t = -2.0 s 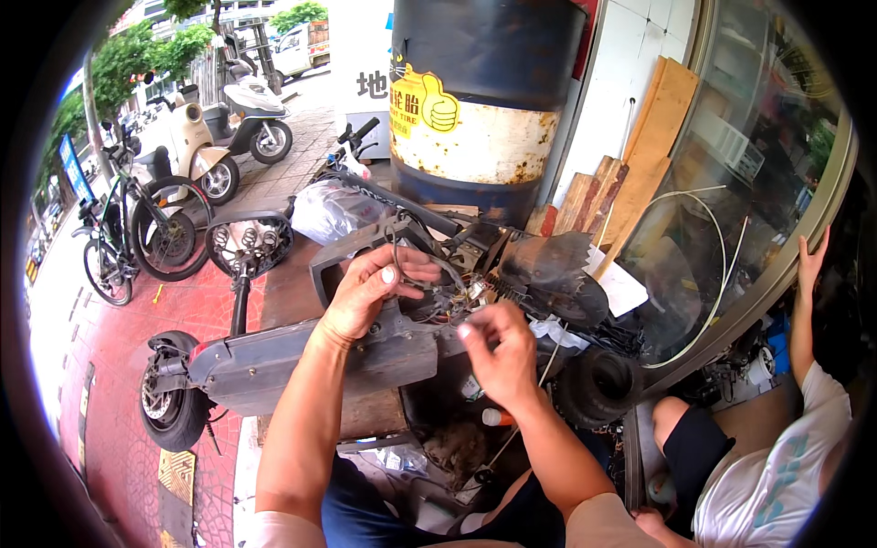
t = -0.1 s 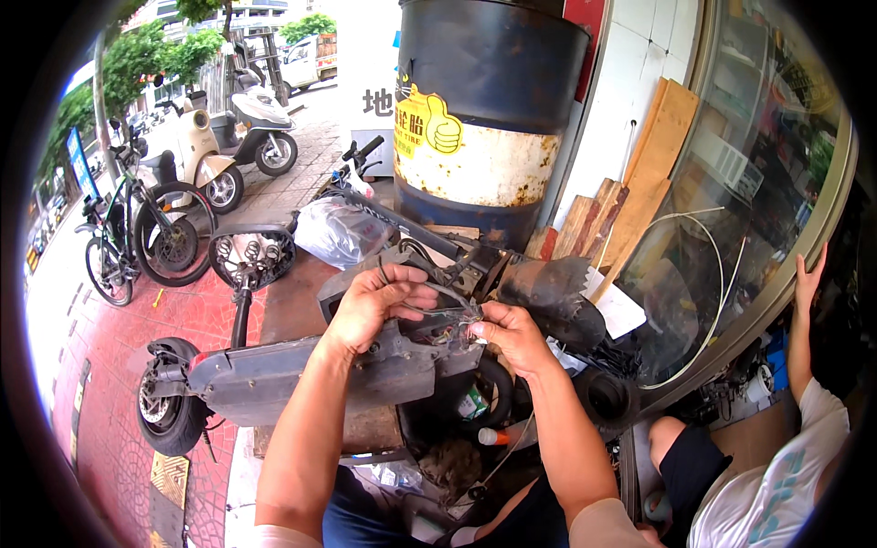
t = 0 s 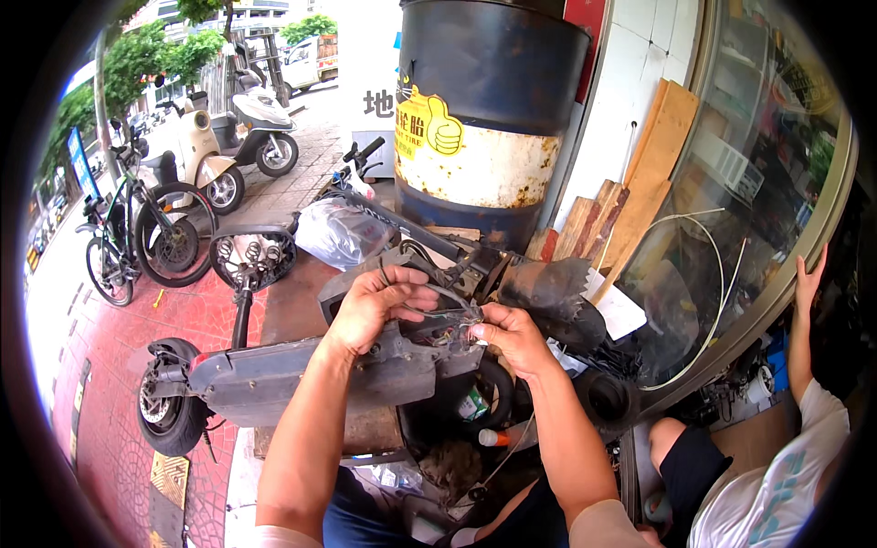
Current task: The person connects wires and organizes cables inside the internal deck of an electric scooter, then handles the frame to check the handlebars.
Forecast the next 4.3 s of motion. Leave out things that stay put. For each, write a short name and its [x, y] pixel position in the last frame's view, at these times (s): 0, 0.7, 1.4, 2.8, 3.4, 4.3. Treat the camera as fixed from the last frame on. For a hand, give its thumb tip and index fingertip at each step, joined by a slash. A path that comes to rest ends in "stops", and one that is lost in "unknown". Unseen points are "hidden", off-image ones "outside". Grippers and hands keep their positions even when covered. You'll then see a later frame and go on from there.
dark sheathed cable bundle: [441, 290] [438, 304] [439, 326] [438, 331] [443, 332] [427, 293]
colored wires with white connectors: [473, 332] [455, 325] [456, 342] [457, 345] [457, 351] [472, 329]
left hand: [408, 285]/[423, 279] [424, 301]/[435, 292] [432, 328]/[434, 322] [442, 336]/[443, 324] [437, 334]/[442, 325] [414, 284]/[415, 277]
right hand: [472, 330]/[463, 325] [452, 323]/[454, 328] [452, 338]/[452, 340] [460, 342]/[455, 352] [454, 350]/[454, 353] [485, 343]/[488, 332]

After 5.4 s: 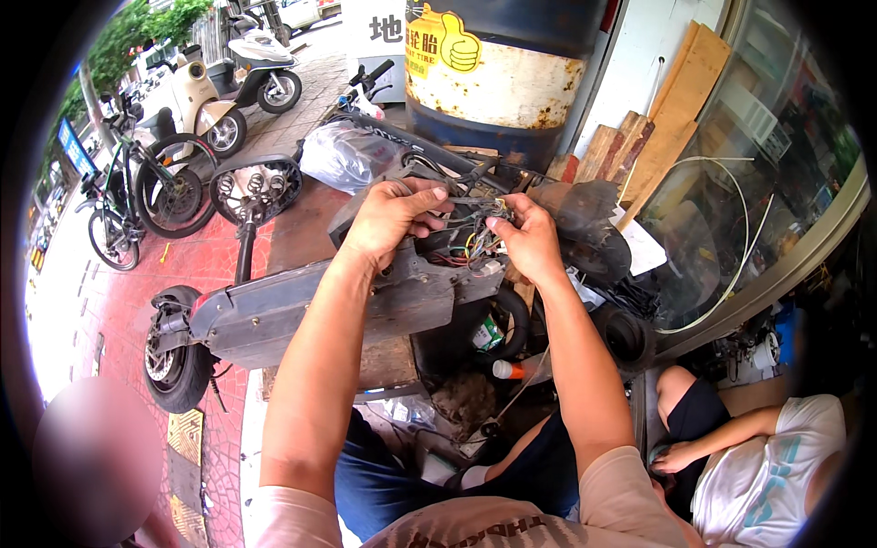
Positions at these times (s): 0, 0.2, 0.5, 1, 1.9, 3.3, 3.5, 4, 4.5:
dark sheathed cable bundle: [455, 201] [457, 202] [456, 202] [452, 202] [400, 233] [409, 230] [409, 228] [408, 234] [402, 222]
colored wires with white connectors: [493, 219] [495, 220] [498, 219] [495, 224] [445, 269] [469, 272] [482, 271] [490, 252] [485, 228]
left hand: [441, 188]/[444, 193] [441, 194]/[446, 191] [444, 216]/[448, 196] [435, 209]/[443, 191] [406, 200]/[420, 196] [399, 207]/[406, 208] [399, 205]/[409, 204] [406, 197]/[420, 196] [388, 176]/[406, 176]
right hand: [489, 220]/[493, 205] [489, 221]/[493, 206] [489, 220]/[494, 205] [484, 227]/[492, 211] [433, 342]/[444, 294] [499, 291]/[497, 277] [516, 269]/[510, 247] [483, 264]/[488, 245] [490, 235]/[487, 232]

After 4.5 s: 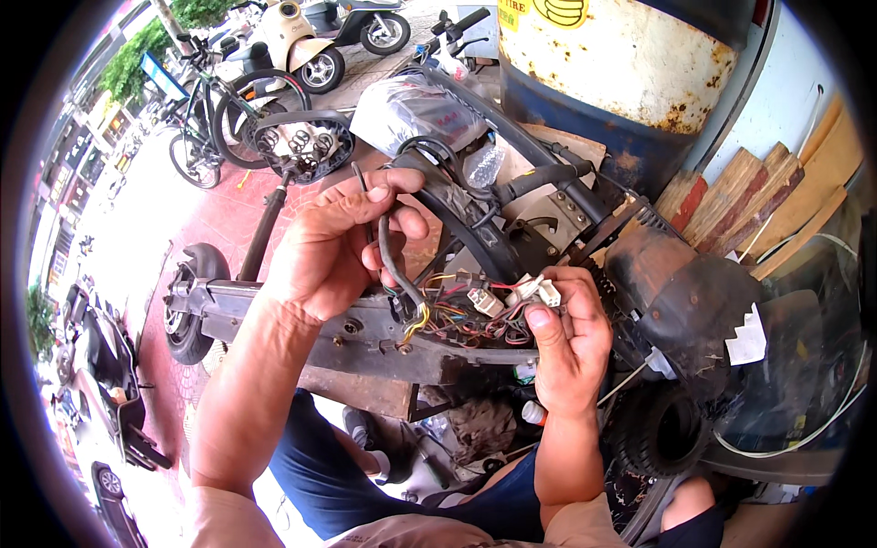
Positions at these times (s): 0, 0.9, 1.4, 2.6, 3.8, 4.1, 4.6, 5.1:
dark sheathed cable bundle: [389, 260] [433, 235] [429, 238] [427, 243] [421, 248] stops
right hand: [531, 306]/[532, 294] [550, 321]/[539, 304] [547, 323]/[538, 307] [545, 323]/[540, 310] [542, 321]/[539, 308] stops

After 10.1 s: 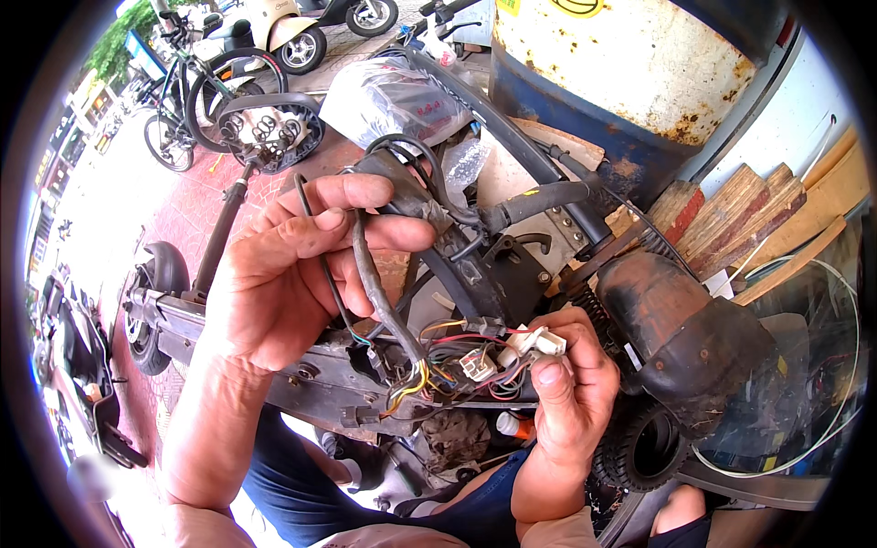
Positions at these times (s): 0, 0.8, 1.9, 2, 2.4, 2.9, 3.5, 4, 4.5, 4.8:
dark sheathed cable bundle: [375, 288] [374, 295] [381, 288] [382, 287] [406, 272] [425, 264] [408, 267] stops
colored wires with white connectors: [525, 344] [524, 346] [521, 365] [519, 368] [473, 350] [473, 350] hidden hidden hidden hidden
left hand: [323, 210]/[377, 186] [328, 209]/[379, 185] [361, 207]/[404, 193] [366, 205]/[409, 191] [413, 195]/[445, 181] [426, 187]/[462, 178] stops
right hand: [538, 364]/[523, 345] [536, 363]/[523, 347] [537, 410]/[577, 315] [531, 407]/[577, 313] [531, 253]/[528, 231] [546, 256]/[550, 241] [489, 243]/[532, 225] [483, 251]/[526, 227] stops

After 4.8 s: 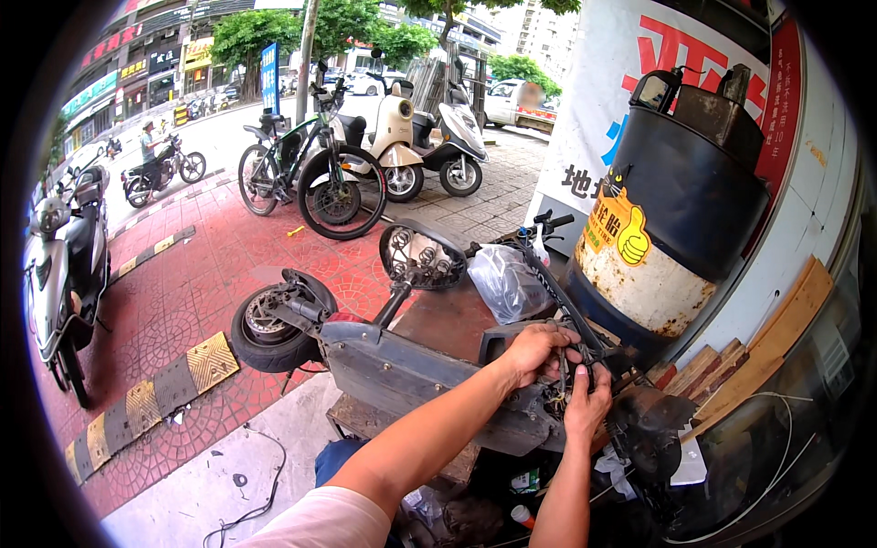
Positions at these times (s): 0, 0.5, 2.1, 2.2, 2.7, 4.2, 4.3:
dark sheathed cable bundle: [563, 366] [563, 365] [546, 364] [546, 381] stops
left hand: [566, 338]/[576, 338] [565, 338]/[576, 338] [555, 342]/[550, 341] [553, 323]/[537, 316] [511, 271]/[510, 246] [481, 339]/[469, 343] [482, 339]/[471, 344]

